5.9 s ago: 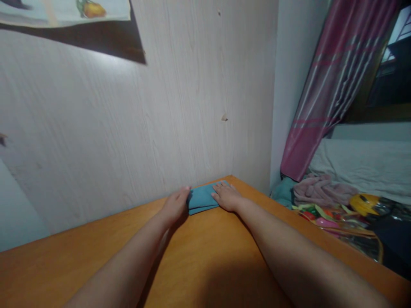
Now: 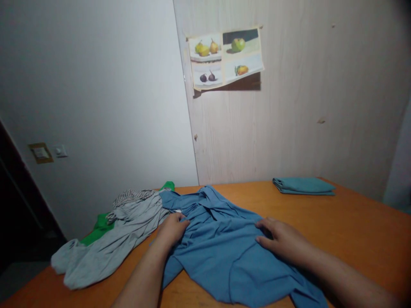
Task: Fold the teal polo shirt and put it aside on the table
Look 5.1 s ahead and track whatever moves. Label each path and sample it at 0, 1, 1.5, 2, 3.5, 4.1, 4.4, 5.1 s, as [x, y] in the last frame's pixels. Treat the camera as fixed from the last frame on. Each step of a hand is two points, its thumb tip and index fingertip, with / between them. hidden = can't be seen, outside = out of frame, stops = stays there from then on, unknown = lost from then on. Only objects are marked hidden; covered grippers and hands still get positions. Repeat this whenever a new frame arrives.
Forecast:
blue polo shirt: [228, 250] [228, 237] [230, 233] [228, 237] [231, 239] [236, 231] [236, 229] [235, 227]
right hand: [260, 238]/[257, 231] [290, 206]/[290, 209] [301, 204]/[304, 207] [283, 204]/[280, 199] [273, 212]/[276, 214] [285, 205]/[280, 200] [290, 218]/[275, 206] [297, 230]/[276, 212]

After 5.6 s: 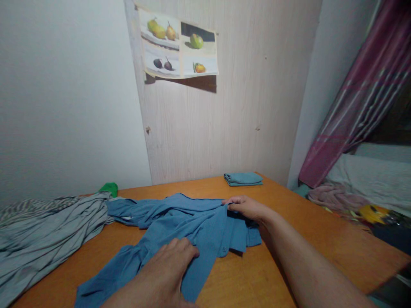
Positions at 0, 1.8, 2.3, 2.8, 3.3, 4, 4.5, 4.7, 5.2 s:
blue polo shirt: [185, 226] [196, 219] [190, 222] [186, 228] [182, 226] [162, 236] [177, 247] [189, 243] [192, 237]
left hand: outside/[200, 262] [174, 223]/[175, 230] [163, 213]/[165, 217] [174, 225]/[170, 215] [167, 219]/[172, 215] [130, 213]/[131, 211] [150, 217]/[149, 211] [180, 248]/[180, 247] [183, 286]/[183, 282]
right hand: [227, 210]/[226, 210] [227, 194]/[228, 197] [224, 197]/[224, 200] [213, 207]/[214, 208] [200, 230]/[191, 229] [208, 213]/[208, 220] [198, 238]/[194, 234] [195, 251]/[189, 230] [222, 198]/[221, 205]

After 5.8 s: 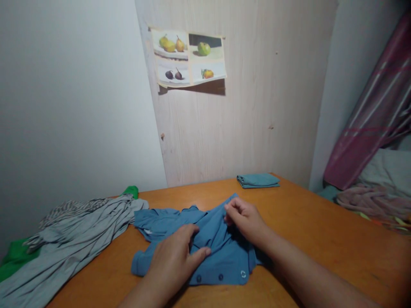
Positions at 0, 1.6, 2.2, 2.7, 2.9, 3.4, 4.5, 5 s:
blue polo shirt: [209, 241] [222, 238] [219, 249] [195, 253] [197, 259] [199, 255] [198, 249] [199, 262]
left hand: [205, 247]/[199, 242] [203, 241]/[197, 253] [198, 238]/[199, 236] unknown
right hand: [226, 206]/[229, 214] [248, 183]/[237, 196] [243, 190]/[245, 184] [207, 254]/[205, 228] [221, 218]/[220, 226] [245, 192]/[244, 194] [256, 186]/[259, 186] [237, 194]/[237, 197]

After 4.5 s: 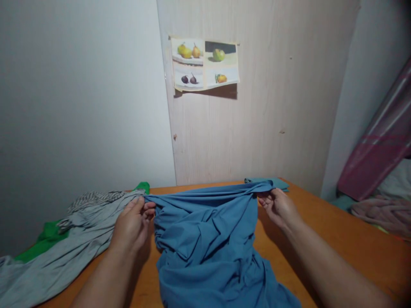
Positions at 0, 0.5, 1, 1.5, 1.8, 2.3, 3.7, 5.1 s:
blue polo shirt: [207, 244] [206, 257] [208, 254] [208, 259] [222, 251] [220, 255] [206, 241] [211, 251]
left hand: [147, 198]/[146, 202] [156, 200]/[148, 196] [179, 208]/[176, 210] [157, 202]/[146, 194] [220, 254]/[229, 239] [214, 242]/[224, 226] [156, 203]/[149, 200] [206, 235]/[197, 251]
right hand: [265, 189]/[267, 189] [246, 195]/[245, 198] [243, 210]/[245, 214] [240, 209]/[245, 215] [232, 225]/[230, 218] unknown

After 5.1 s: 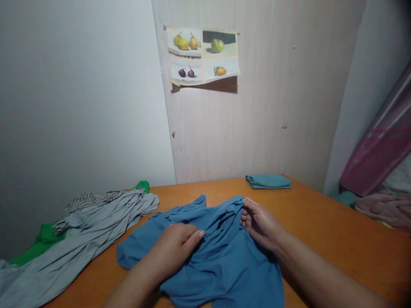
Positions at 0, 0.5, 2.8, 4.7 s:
blue polo shirt: [212, 252] [214, 249] [191, 241] [199, 238]
left hand: [207, 236]/[197, 253] [193, 212]/[193, 218] [187, 223]/[192, 218] [162, 207]/[159, 197]
right hand: [240, 200]/[245, 209] [234, 205]/[231, 209] [235, 215]/[236, 214] [239, 202]/[240, 208]

